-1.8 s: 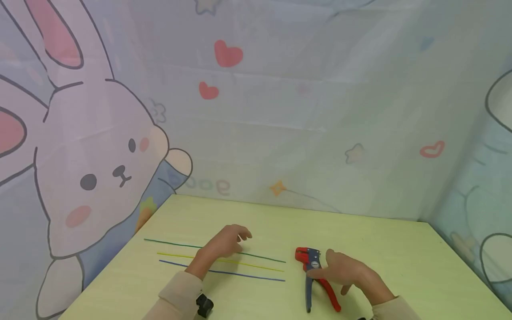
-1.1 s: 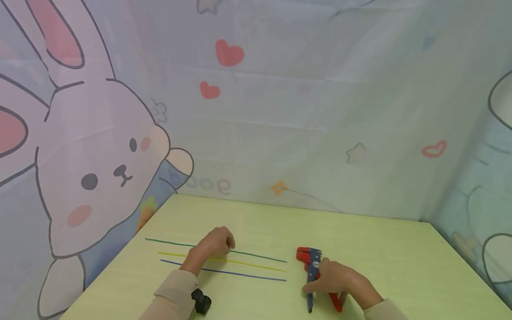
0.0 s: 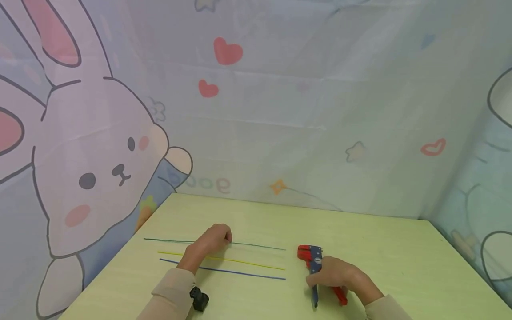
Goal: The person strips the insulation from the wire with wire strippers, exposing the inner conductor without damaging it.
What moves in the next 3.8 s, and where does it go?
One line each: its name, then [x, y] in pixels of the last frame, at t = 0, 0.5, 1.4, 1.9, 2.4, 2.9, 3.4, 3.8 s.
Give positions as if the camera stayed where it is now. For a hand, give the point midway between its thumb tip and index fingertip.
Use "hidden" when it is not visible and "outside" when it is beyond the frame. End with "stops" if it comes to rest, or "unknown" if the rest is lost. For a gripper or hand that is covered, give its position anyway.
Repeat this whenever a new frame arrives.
green wire: [214, 243] [216, 243] [221, 235] [223, 233] [227, 230] [230, 225] stops
red and blue wire stripper: [318, 269] [318, 269] [318, 249] [314, 246] [319, 241] stops
left hand: [229, 236] [230, 236] [237, 228] [239, 227] [240, 224] stops
right hand: [311, 274] [311, 272] [309, 257] [305, 251] [302, 245] [304, 249] [305, 254] [304, 249]

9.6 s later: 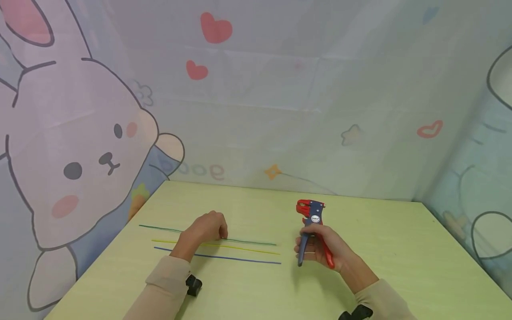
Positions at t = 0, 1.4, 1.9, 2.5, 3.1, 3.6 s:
yellow wire: [215, 245] [214, 247] [213, 248] [212, 238] [216, 224] [218, 223]
red and blue wire stripper: [314, 227] [312, 227] [312, 227] [311, 229] [309, 235] [310, 238]
left hand: [223, 233] [223, 237] [222, 240] [221, 230] [226, 218] [231, 219]
right hand: [298, 227] [298, 226] [297, 227] [297, 229] [296, 241] [296, 245]

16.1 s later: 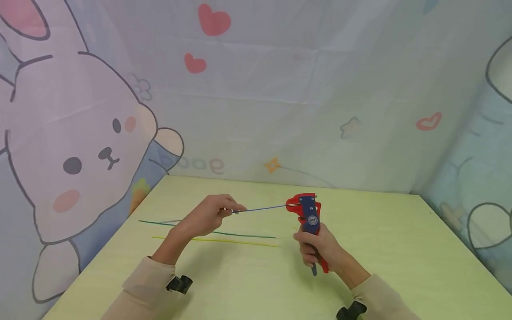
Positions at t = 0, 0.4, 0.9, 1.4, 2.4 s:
blue wire: [228, 212] [227, 212] [224, 212] [223, 213] [220, 221]
left hand: [238, 209] [236, 210] [232, 211] [232, 210] [230, 219]

